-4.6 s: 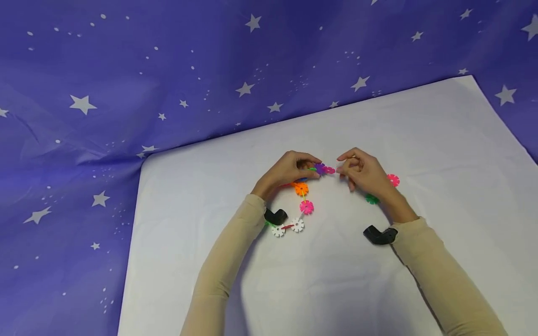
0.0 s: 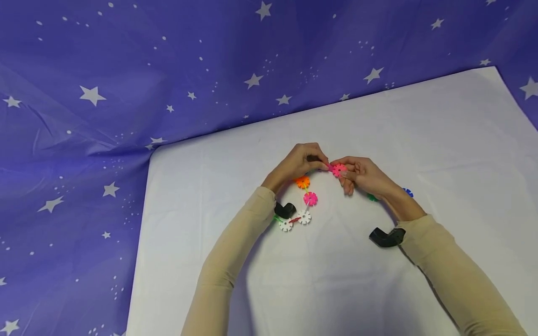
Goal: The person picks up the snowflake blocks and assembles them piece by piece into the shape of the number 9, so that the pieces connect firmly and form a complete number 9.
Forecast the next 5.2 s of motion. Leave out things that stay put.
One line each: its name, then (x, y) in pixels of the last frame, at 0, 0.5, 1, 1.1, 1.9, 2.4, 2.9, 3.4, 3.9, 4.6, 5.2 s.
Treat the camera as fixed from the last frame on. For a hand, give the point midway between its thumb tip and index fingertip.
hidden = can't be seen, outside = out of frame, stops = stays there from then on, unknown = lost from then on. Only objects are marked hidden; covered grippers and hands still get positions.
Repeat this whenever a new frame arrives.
green snowflake block: (372, 197) (372, 197) (372, 197) (372, 197) (372, 197) (374, 195) (375, 193) (369, 182) (351, 175) stops
left hand: (328, 166) (329, 168) (329, 170) (328, 170) (333, 172) (334, 173) stops
right hand: (335, 168) (338, 166) (338, 168) (337, 168) (367, 185) (372, 198) (371, 196) (369, 180) (351, 176) (352, 175) (347, 177)

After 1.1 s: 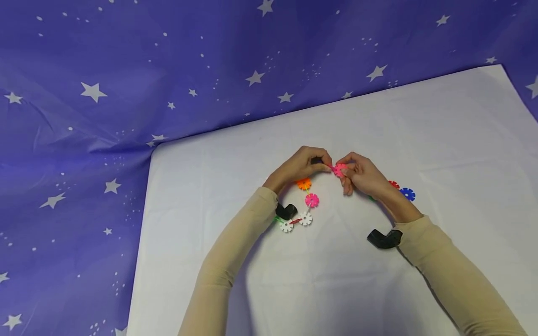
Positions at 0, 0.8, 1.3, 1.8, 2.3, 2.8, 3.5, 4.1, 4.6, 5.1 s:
green snowflake block: (374, 197) (374, 197) (376, 194) (376, 192) (371, 181) (353, 174) (351, 174) stops
left hand: (330, 169) (335, 171) (335, 171) (339, 174) (341, 176) (341, 175) stops
right hand: (339, 167) (369, 185) (374, 197) (373, 195) (371, 180) (352, 175) (354, 174) (349, 177) (344, 173) (394, 177)

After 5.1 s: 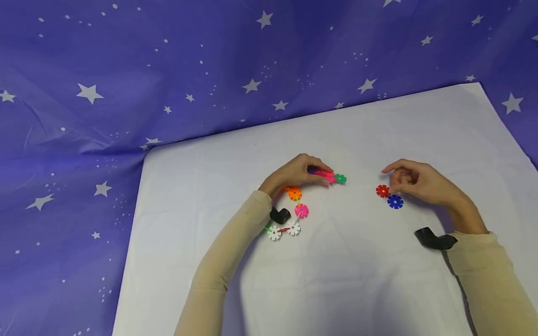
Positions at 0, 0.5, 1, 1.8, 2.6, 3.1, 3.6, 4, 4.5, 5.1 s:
red snowflake block: (382, 191) (384, 191) (371, 181) (353, 182) (353, 182) (349, 183) stops
dark blue snowflake block: (395, 202) (395, 202) (395, 202) (395, 202) (395, 202) (395, 202) (395, 202) (398, 202) (389, 192) (360, 182)
left hand: (330, 179) (331, 179) (333, 178) (338, 180) (341, 180) (337, 180) (335, 179) (335, 179) (338, 178) (346, 184)
right hand: (383, 183) (383, 194) (371, 181) (351, 181) (348, 181) (359, 180) (400, 203) (395, 206) (387, 197) (357, 185)

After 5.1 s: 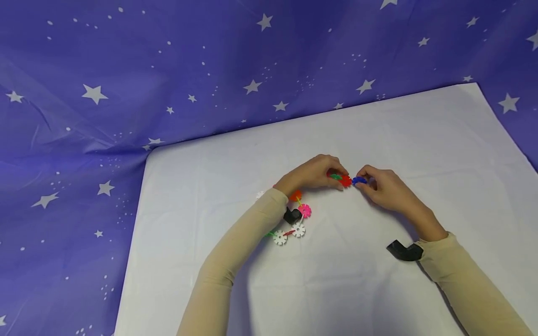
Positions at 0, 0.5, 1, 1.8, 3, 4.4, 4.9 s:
pink snowflake block: (327, 174) (327, 173) (326, 175) (326, 178) (336, 196) (312, 231) (311, 230)
green snowflake block: (336, 176) (335, 174) (337, 175) (336, 179) (344, 205) (308, 240) (306, 239)
red snowflake block: (346, 181) (345, 178) (347, 180) (345, 182) (348, 214) (304, 249) (301, 248)
dark blue snowflake block: (359, 180) (357, 179) (358, 180) (356, 183) (356, 223) (298, 259) (296, 258)
left hand: (346, 183) (344, 180) (347, 183) (270, 183) (260, 187) (267, 176) (268, 176)
right hand: (356, 184) (355, 184) (355, 185) (351, 181) (338, 195) (316, 206) (309, 181)

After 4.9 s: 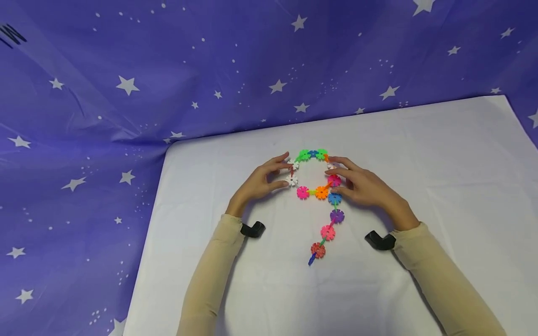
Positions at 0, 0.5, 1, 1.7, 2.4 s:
left hand: (287, 176) (296, 230) (314, 253) (311, 258) (310, 261)
right hand: (329, 183) (331, 173) (325, 167) (323, 161) (322, 163)

